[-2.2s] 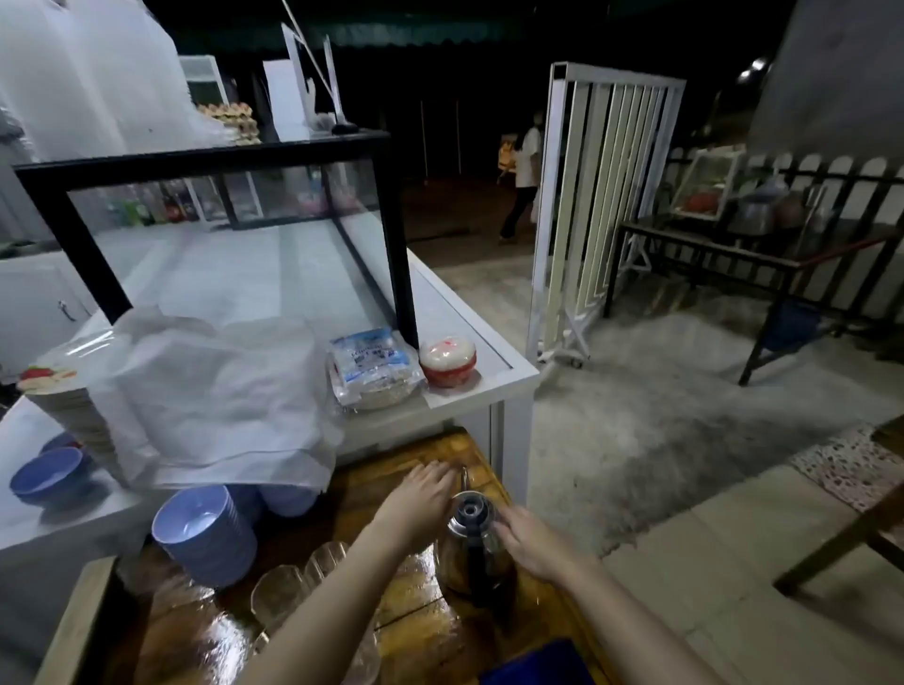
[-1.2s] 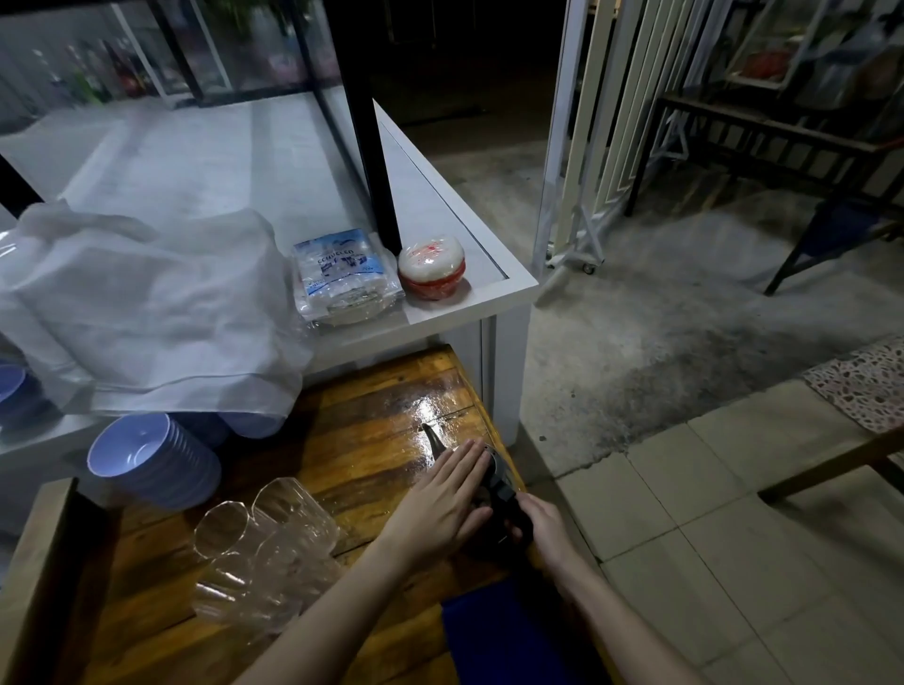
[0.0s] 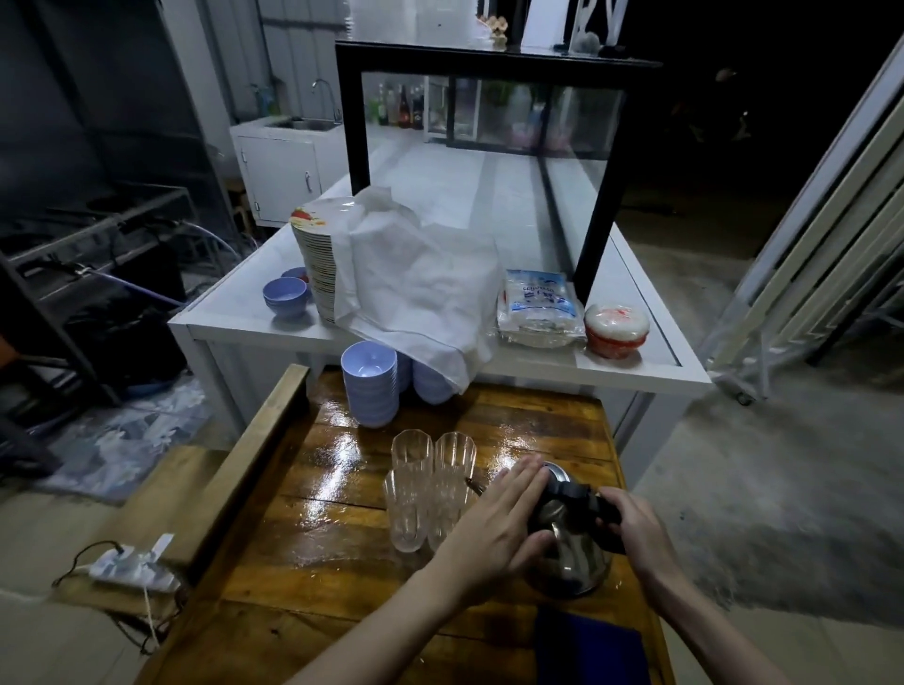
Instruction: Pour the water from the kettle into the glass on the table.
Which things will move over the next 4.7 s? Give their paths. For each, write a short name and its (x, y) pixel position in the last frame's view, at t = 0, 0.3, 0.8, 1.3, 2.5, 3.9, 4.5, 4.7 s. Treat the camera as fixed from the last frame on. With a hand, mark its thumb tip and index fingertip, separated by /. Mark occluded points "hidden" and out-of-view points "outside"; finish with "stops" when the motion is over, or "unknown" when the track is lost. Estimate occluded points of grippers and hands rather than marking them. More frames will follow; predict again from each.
steel kettle with black handle: (562, 534) (557, 530) (564, 527) (568, 516) (569, 495) (574, 500) (556, 509) (535, 496)
left hand: (552, 524)/(543, 461) (541, 522)/(531, 458) (541, 519)/(528, 457) (543, 518)/(524, 452) (545, 503)/(521, 440) (558, 500)/(533, 438) (544, 499)/(535, 436) (522, 493)/(510, 427)
right hand: (604, 488)/(584, 505) (591, 475)/(572, 500) (591, 463)/(571, 489) (584, 449)/(579, 488) (581, 426)/(583, 469) (596, 438)/(587, 474) (604, 458)/(582, 477) (576, 434)/(563, 467)

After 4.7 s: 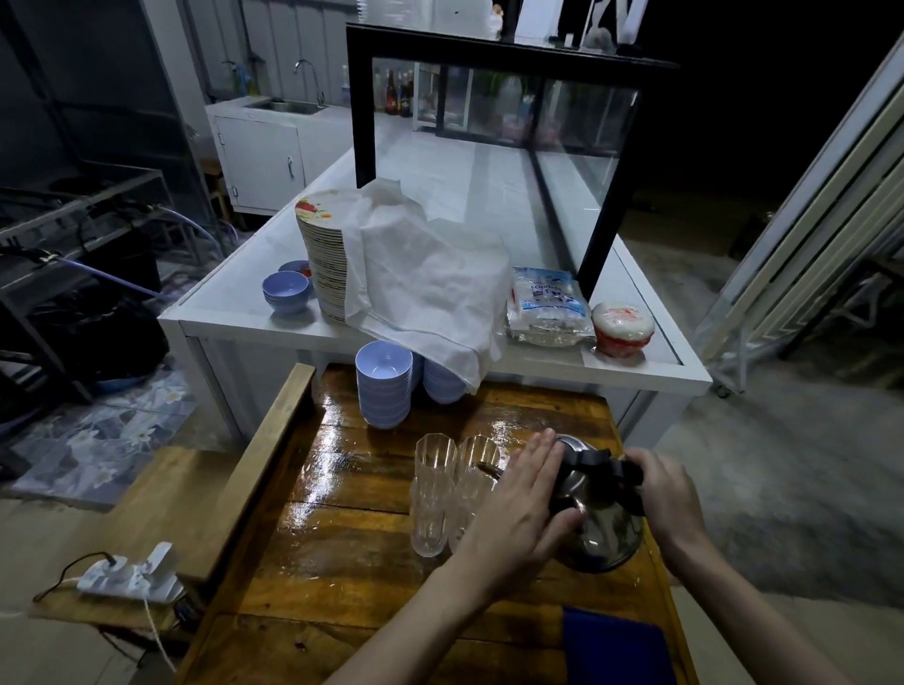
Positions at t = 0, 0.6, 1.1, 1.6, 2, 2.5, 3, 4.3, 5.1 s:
steel kettle with black handle: (590, 508) (569, 497) (557, 497) (556, 495) (560, 490) (555, 489) (566, 496) (600, 461) (592, 453)
left hand: (577, 505)/(559, 437) (541, 503)/(520, 434) (529, 505)/(508, 436) (527, 504)/(504, 435) (530, 503)/(506, 434) (526, 507)/(499, 435) (539, 509)/(518, 438) (580, 466)/(552, 405) (570, 457)/(542, 400)
right hand: (626, 444)/(610, 475) (592, 426)/(589, 462) (577, 423)/(578, 467) (571, 418)/(576, 463) (574, 412)/(580, 458) (566, 414)/(569, 458) (586, 427)/(584, 465) (620, 399)/(621, 436) (608, 390)/(611, 425)

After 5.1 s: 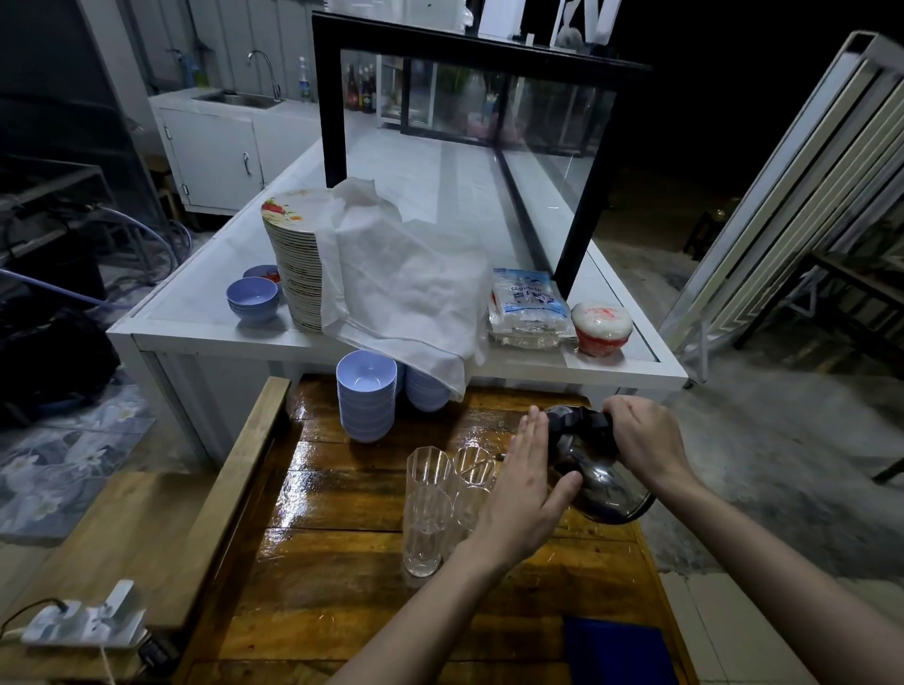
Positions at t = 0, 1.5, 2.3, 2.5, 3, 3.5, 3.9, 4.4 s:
steel kettle with black handle: (597, 465) (590, 463) (591, 491) (578, 490) (541, 455) (522, 444) (520, 437) (513, 429)
left hand: (576, 470)/(542, 411) (571, 471)/(534, 411) (582, 466)/(557, 411) (576, 458)/(554, 403) (528, 457)/(489, 400) (519, 458)/(464, 405) (518, 457)/(460, 403) (513, 455)/(452, 402)
right hand: (610, 399)/(615, 435) (600, 396)/(606, 435) (628, 425)/(614, 452) (625, 425)/(605, 445) (558, 384)/(559, 423) (524, 373)/(530, 412) (517, 368)/(529, 406) (504, 363)/(519, 398)

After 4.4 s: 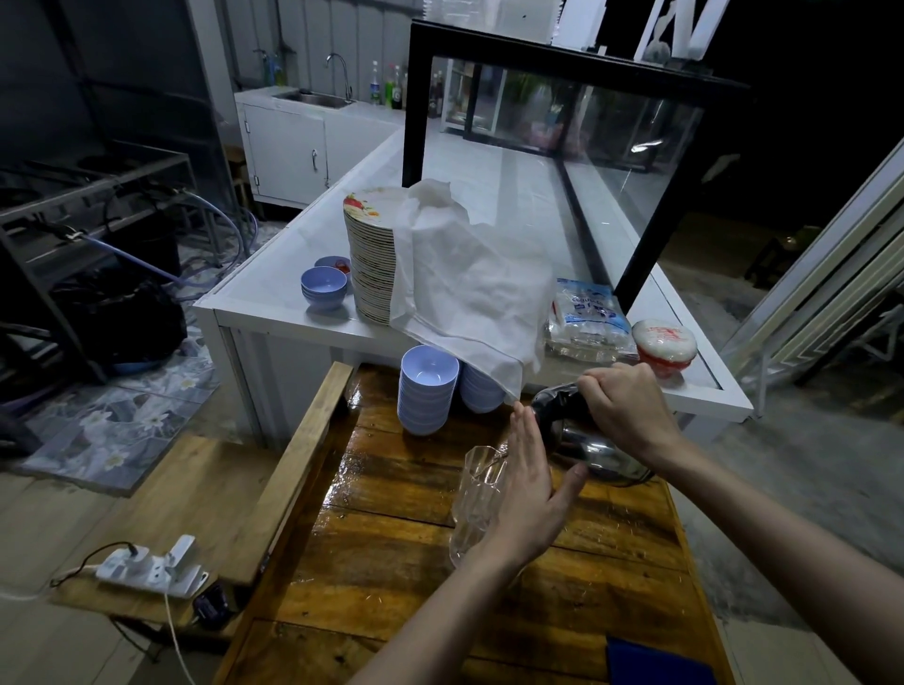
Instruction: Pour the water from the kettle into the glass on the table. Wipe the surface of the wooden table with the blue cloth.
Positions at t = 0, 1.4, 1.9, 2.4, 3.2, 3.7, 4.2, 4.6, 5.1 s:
steel kettle with black handle: (589, 438) (571, 429) (583, 443) (650, 507) (644, 529) (635, 528) stops
blue cloth: (660, 665) (660, 665) (660, 665) (660, 665) (660, 665) (660, 665) outside outside outside
left hand: (586, 464)/(525, 404) (572, 460)/(508, 403) (577, 455)/(526, 397) (670, 498)/(647, 428) (675, 545)/(671, 483) (622, 629)/(626, 594) outside outside/(270, 657) outside/(273, 652)
right hand: (581, 371)/(592, 408) (557, 365)/(572, 395) (588, 374)/(596, 413) (700, 466)/(684, 475) (700, 531)/(691, 534) (672, 670)/(676, 642) outside outside/(595, 683) outside/(535, 664)

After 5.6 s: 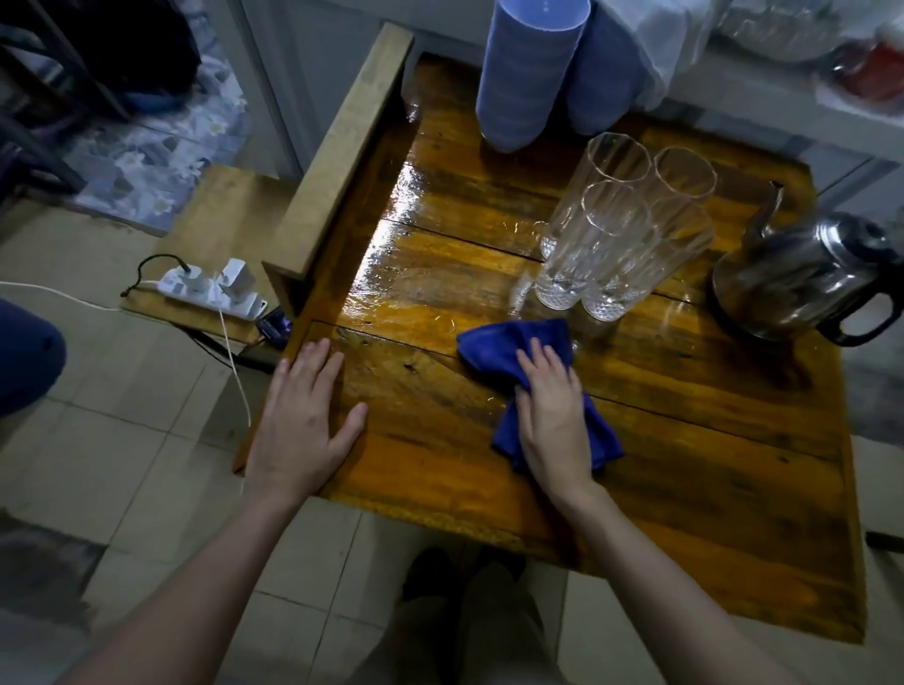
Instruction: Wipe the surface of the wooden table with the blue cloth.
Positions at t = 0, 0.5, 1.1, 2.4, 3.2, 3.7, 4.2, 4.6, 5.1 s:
blue cloth: (537, 391) (450, 428) (614, 441) (395, 290) (418, 280) (481, 230) (399, 229) (411, 319) (449, 229)
left hand: (364, 400)/(338, 351) (359, 399)/(336, 351) (347, 390)/(325, 347) (306, 385)/(298, 343) stops
right hand: (522, 386)/(523, 351) (415, 448)/(426, 390) (574, 448)/(597, 394) (364, 329)/(358, 282) (374, 304)/(378, 258) (447, 225)/(470, 193) (362, 237)/(367, 202) (385, 355)/(379, 307) (415, 223)/(433, 190)

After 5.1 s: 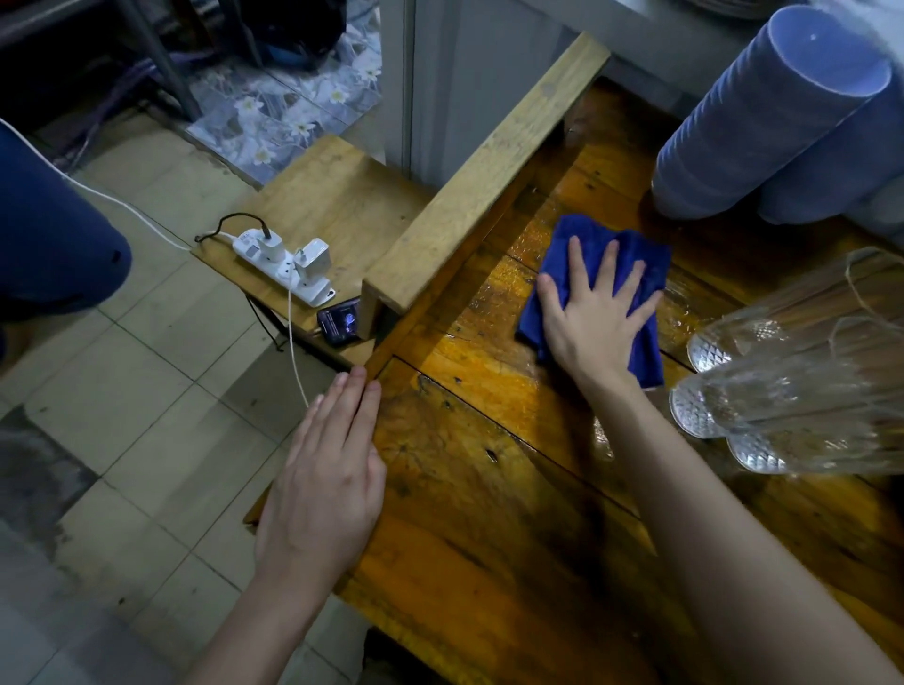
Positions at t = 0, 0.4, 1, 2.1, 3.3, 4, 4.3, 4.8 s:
blue cloth: (597, 299) (503, 318) (621, 457) (581, 512) (513, 552) outside (598, 536) (643, 575)
left hand: (367, 439)/(370, 382) (366, 439)/(369, 382) (368, 440)/(370, 383) (357, 439)/(368, 384) (413, 476)/(430, 416) (491, 486)/(498, 424) (493, 488)/(500, 425) (448, 424)/(451, 364)
right hand: (545, 273)/(576, 238) (435, 328)/(453, 277) (553, 437)/(582, 377) (508, 488)/(553, 431) (435, 561)/(469, 482) (750, 640)/(798, 591) (524, 519)/(566, 455) (562, 563)/(593, 489)

